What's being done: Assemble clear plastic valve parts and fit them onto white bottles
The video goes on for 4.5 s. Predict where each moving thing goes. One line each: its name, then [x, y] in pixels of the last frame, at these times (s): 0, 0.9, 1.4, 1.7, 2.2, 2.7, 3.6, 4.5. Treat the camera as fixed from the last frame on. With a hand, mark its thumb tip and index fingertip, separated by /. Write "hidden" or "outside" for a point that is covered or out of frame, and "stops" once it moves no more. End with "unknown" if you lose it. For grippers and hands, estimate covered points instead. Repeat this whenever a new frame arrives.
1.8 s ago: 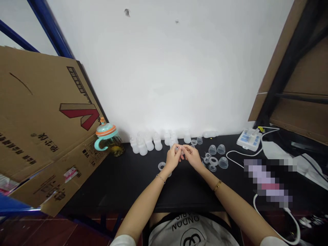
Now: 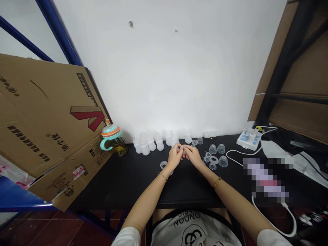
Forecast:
right hand: [184, 148]/[180, 148] [184, 148]/[180, 148] [183, 147]/[180, 147] [184, 146]/[180, 144] [184, 148]/[182, 141] [184, 146]/[182, 143] stops

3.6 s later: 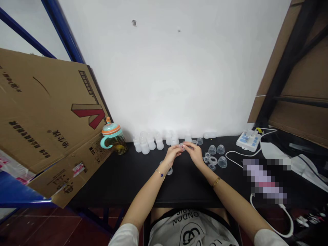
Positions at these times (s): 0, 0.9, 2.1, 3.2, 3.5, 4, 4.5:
left hand: [183, 148]/[183, 147] [184, 148]/[183, 146] [184, 150]/[183, 147] [181, 145]/[179, 145] [181, 145]/[179, 144] [181, 146]/[177, 144] [181, 146]/[175, 144]

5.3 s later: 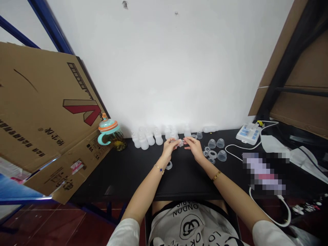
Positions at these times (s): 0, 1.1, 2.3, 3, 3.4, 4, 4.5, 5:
left hand: [180, 140]/[176, 141] [184, 143]/[185, 141] [184, 145]/[185, 143] [186, 146]/[187, 145] [186, 144]/[186, 143] [184, 143]/[186, 142] [181, 141]/[182, 141] [182, 141]/[182, 141]

